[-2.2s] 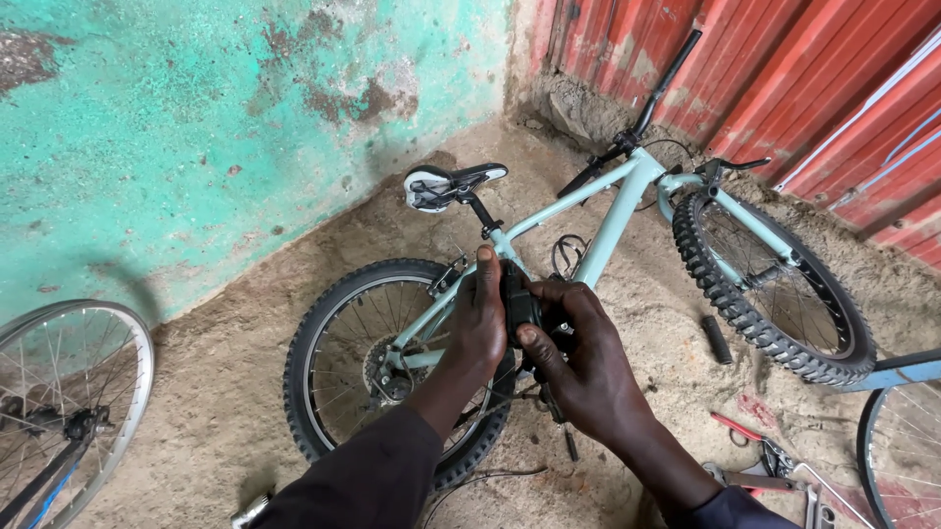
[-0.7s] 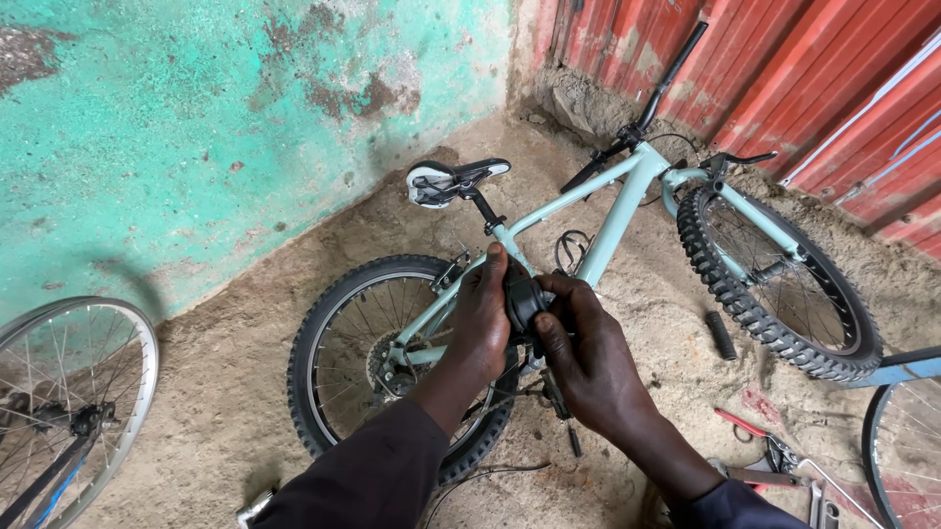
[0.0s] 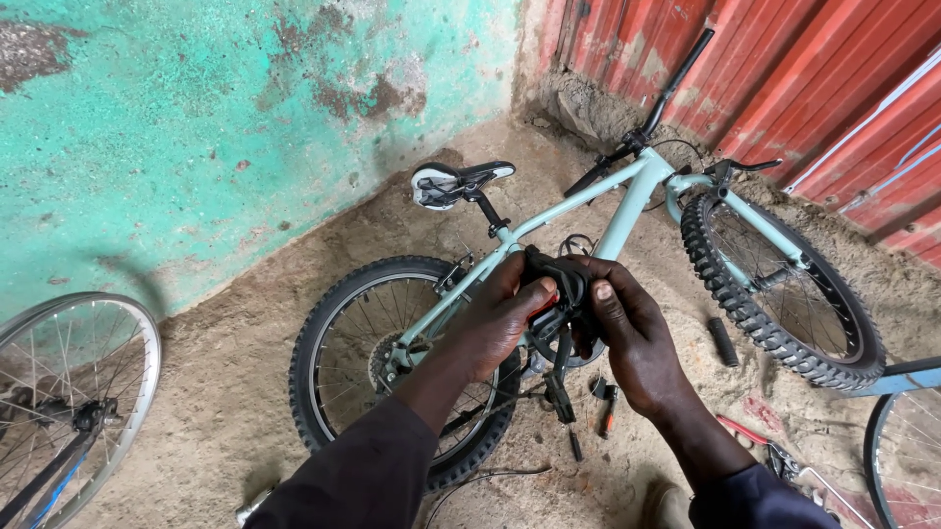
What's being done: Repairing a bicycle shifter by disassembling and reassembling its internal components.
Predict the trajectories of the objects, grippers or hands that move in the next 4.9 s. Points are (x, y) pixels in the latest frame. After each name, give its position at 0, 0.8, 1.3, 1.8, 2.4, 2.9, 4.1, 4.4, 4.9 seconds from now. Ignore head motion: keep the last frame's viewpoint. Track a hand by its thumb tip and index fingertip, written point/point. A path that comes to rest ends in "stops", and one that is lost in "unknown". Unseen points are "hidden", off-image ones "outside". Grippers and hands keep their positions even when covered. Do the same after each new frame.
left hand: (551, 279)/(550, 282) (549, 285)/(544, 276) (590, 305)/(564, 272) (584, 286)/(556, 276) (566, 286)/(542, 282) (552, 276)/(535, 279) (559, 282)/(539, 280) stops
right hand: (603, 285)/(573, 264) (590, 303)/(583, 270) (583, 308)/(583, 266) (571, 310)/(582, 264) (572, 308)/(580, 256) (563, 308)/(579, 258) (576, 300)/(572, 275) (560, 313)/(580, 251) (554, 313)/(561, 263)

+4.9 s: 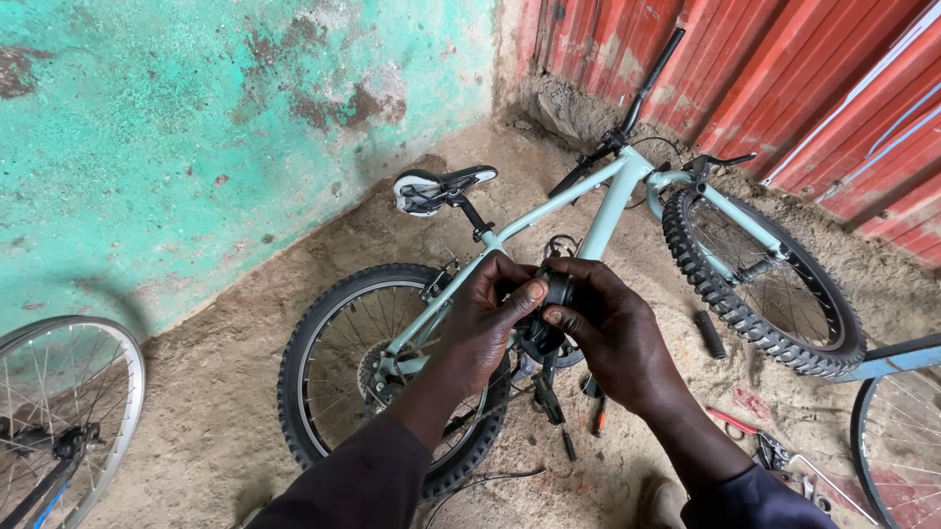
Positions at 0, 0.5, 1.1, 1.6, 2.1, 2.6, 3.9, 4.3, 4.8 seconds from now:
black shifter body with silver ratchet mechanism: (529, 291) (527, 288) (525, 288) (518, 283) (499, 272) (508, 278) (513, 287) stops
black shifter housing with clamp and lever: (557, 289) (562, 291) (556, 298) (547, 308) (548, 299) (569, 296) (583, 305) (580, 305) (587, 304)
left hand: (537, 288)/(522, 295) (532, 283)/(516, 287) (546, 289)/(522, 290) (545, 286)/(519, 284) (491, 247)/(490, 261) (478, 258)/(512, 256) (499, 276)/(514, 271) (503, 277)/(515, 275) (496, 273)/(513, 272)
right hand: (536, 316)/(542, 267) (546, 314)/(552, 265) (551, 318)/(552, 267) (547, 317)/(546, 278) (561, 310)/(553, 268) (590, 307)/(569, 269) (598, 301)/(577, 275) (592, 303)/(575, 277) (615, 282)/(578, 273)

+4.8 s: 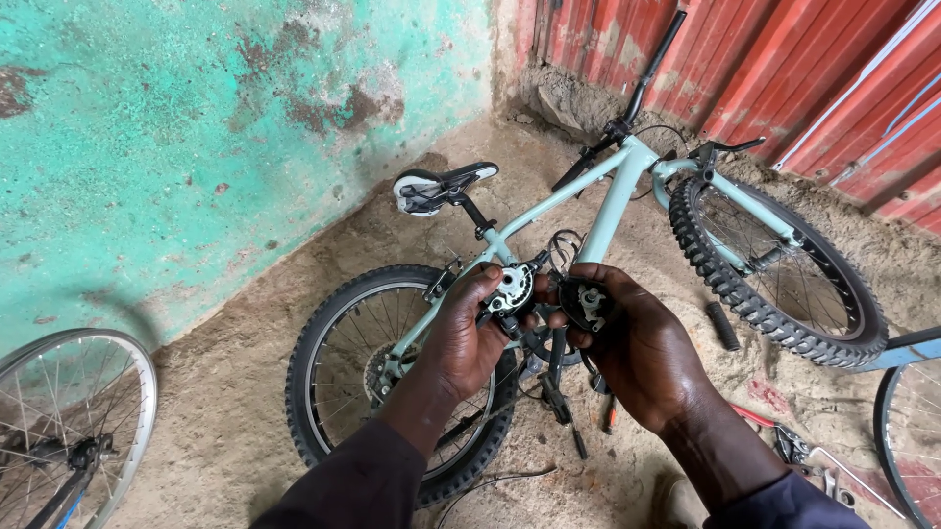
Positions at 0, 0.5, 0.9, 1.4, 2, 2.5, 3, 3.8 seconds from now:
black shifter housing with clamp and lever: (585, 304) (592, 299) (593, 296) (600, 294) (593, 299) (590, 298) (591, 302) (603, 289)
right hand: (613, 281)/(574, 272) (616, 284)/(578, 266) (622, 303)/(597, 268) (597, 343)/(614, 282) (572, 339)/(604, 281) (589, 338)/(603, 280) (618, 334)/(611, 286) (623, 313)/(623, 269)

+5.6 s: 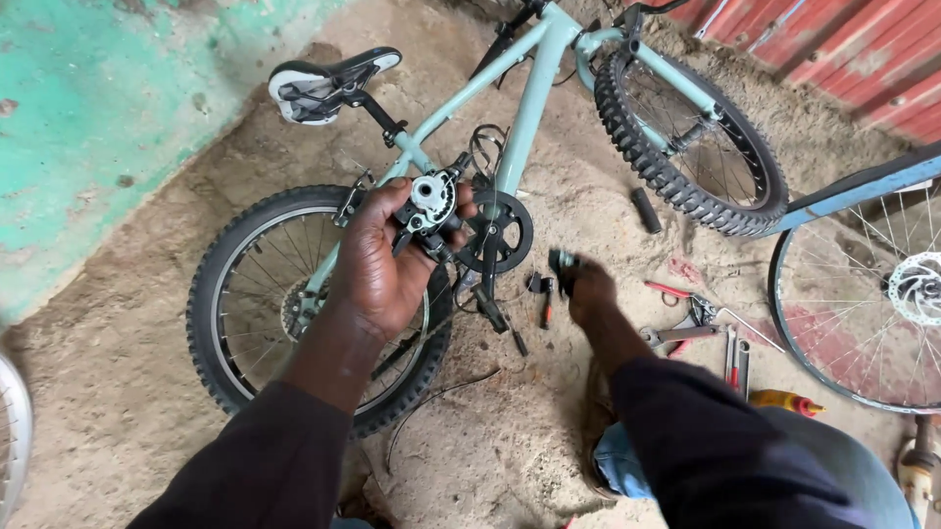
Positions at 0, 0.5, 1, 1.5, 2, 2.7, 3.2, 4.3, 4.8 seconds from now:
black shifter body with silver ratchet mechanism: (429, 203) (431, 202) (426, 222) (416, 225) (388, 212) (420, 241) (423, 250) (436, 246) (453, 201)
black shifter housing with clamp and lever: (563, 267) (540, 324) (521, 348) stops
left hand: (402, 180)/(425, 183) (400, 190)/(431, 181) (401, 203)/(419, 200) (387, 205)/(417, 202) (350, 202)/(369, 192) (389, 218)/(413, 216) (399, 217)/(413, 234) (399, 219)/(432, 219) (389, 210)/(413, 201)
right hand: (574, 279)/(568, 270) (538, 334)/(546, 334) (559, 357)/(573, 347) (530, 148)/(545, 135) (450, 233)/(452, 219) (476, 228)/(461, 199) (478, 236)/(468, 220) (451, 279)/(438, 219) (446, 247)/(465, 171)

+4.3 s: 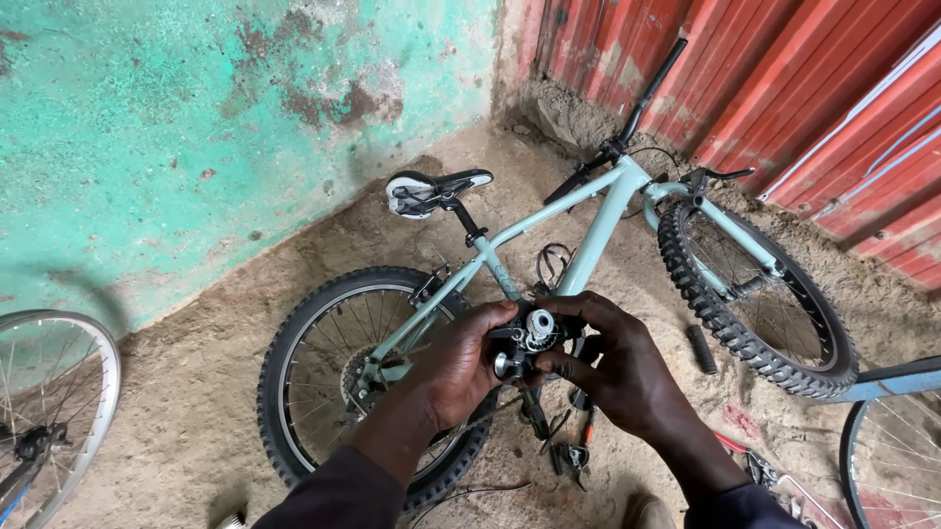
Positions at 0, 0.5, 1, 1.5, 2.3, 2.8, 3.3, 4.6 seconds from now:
black shifter body with silver ratchet mechanism: (532, 335) (557, 300) (578, 286) (588, 289) (556, 305) (558, 304) (556, 302) (531, 291)
left hand: (507, 307)/(530, 313) (508, 299)/(520, 295) (553, 296)/(564, 299) (571, 336)/(575, 290) (492, 283)/(522, 273) (493, 283)/(529, 274) (502, 272)/(541, 288) (461, 266)/(474, 307)
right hand: (541, 364)/(538, 313) (546, 336)/(571, 280) (565, 323)/(591, 260) (571, 323)/(608, 269) (536, 341)/(563, 269) (540, 338)/(561, 273) (545, 336)/(551, 283) (569, 314)/(575, 281)

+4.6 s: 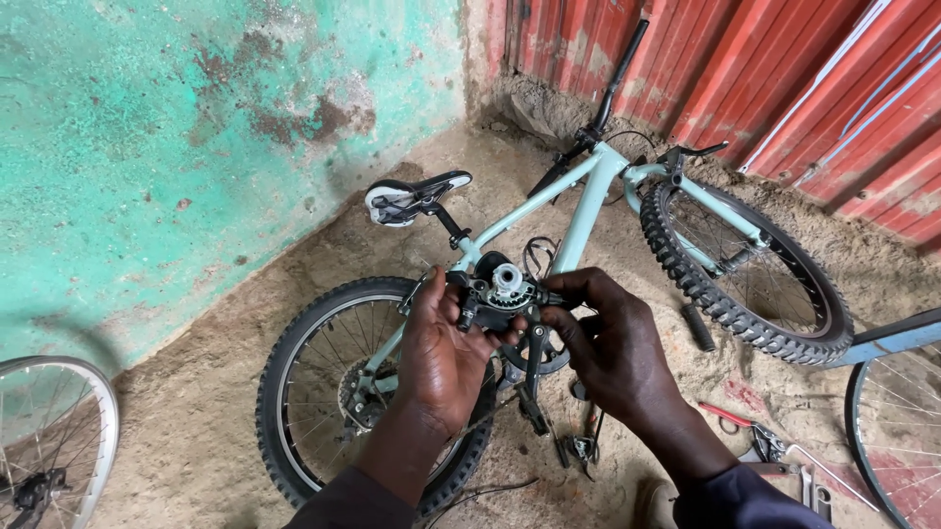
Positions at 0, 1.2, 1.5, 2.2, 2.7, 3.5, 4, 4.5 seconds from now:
left hand: (433, 273)/(450, 314) (429, 266)/(490, 258) (430, 264)/(488, 258) (423, 266)/(491, 258) (419, 270)/(496, 254) (438, 272)/(498, 257) (441, 275)/(498, 259) (451, 275)/(499, 260)
right hand: (543, 313)/(547, 279) (536, 331)/(534, 321) (536, 332)/(535, 323) (536, 334)/(538, 321) (540, 341)/(540, 322) (537, 330)/(537, 312) stops

